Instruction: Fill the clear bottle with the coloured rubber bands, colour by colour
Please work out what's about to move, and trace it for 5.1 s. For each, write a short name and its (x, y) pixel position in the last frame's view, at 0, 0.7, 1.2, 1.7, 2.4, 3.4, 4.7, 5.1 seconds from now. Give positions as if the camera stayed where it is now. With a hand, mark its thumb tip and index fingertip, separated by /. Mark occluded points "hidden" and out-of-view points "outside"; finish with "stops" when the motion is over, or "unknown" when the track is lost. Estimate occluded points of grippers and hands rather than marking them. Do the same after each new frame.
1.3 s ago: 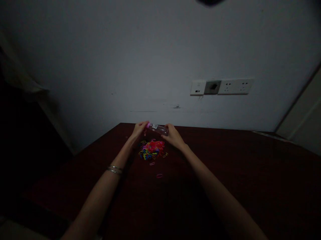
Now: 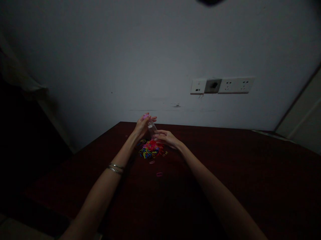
clear bottle with pink cap: (152, 128) (150, 128) (152, 127) (154, 127) (155, 127) (161, 123) (159, 122) (159, 122)
left hand: (151, 116)/(151, 112) (150, 117)/(150, 113) (151, 118)/(149, 112) (152, 119)/(151, 114) (153, 119)/(154, 114) (143, 123)/(142, 118) (146, 131)/(148, 128) (147, 153)/(152, 143)
right hand: (156, 137)/(155, 133) (154, 137)/(153, 134) (156, 136)/(156, 132) (156, 136)/(156, 132) (154, 139)/(155, 134) (160, 131)/(161, 126) (163, 132)/(162, 129) (149, 154)/(149, 141)

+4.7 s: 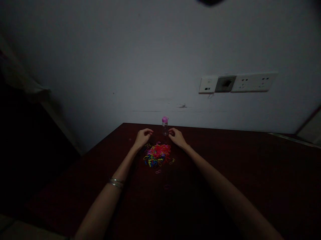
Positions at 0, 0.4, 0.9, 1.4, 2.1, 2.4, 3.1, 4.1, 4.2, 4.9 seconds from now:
pile of coloured rubber bands: (157, 154) (155, 154) (155, 150) (155, 150) (155, 153) (154, 153) (153, 153) (149, 154) stops
left hand: (151, 136)/(153, 132) (152, 160)/(158, 148) (152, 146)/(154, 144) (143, 136)/(142, 136) (145, 144)/(149, 140) unknown
right hand: (168, 135)/(167, 132) (155, 160)/(154, 145) (158, 146)/(155, 143) (157, 131)/(156, 134) (154, 144)/(152, 136) (160, 157)/(154, 149) (158, 142)/(152, 139) (160, 146)/(157, 144) (164, 144)/(161, 143) (206, 151)/(202, 146)

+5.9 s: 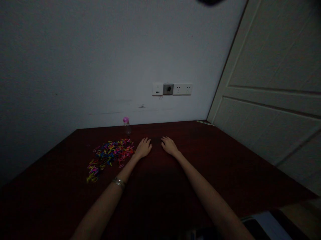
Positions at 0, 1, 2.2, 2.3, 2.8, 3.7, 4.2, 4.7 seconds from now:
left hand: (151, 144)/(150, 140) (151, 145)/(150, 140) (106, 140)/(109, 140) (103, 141)/(106, 140) (94, 150)/(99, 148) (89, 148)/(89, 148) (101, 148)/(100, 150) (107, 143)/(108, 142)
right hand: (162, 143)/(161, 139) (162, 143)/(161, 139) (131, 178)/(127, 174) (131, 177)/(128, 175) (132, 154)/(130, 153) (128, 137)/(127, 141) (122, 141)/(122, 145) (127, 139)/(125, 140)

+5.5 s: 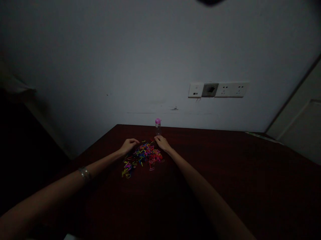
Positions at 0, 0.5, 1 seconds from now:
left hand: (138, 143)/(140, 143) (148, 143)/(150, 142) (144, 155)/(147, 144)
right hand: (155, 137)/(153, 139) (149, 140)/(147, 145) (145, 162)/(146, 147)

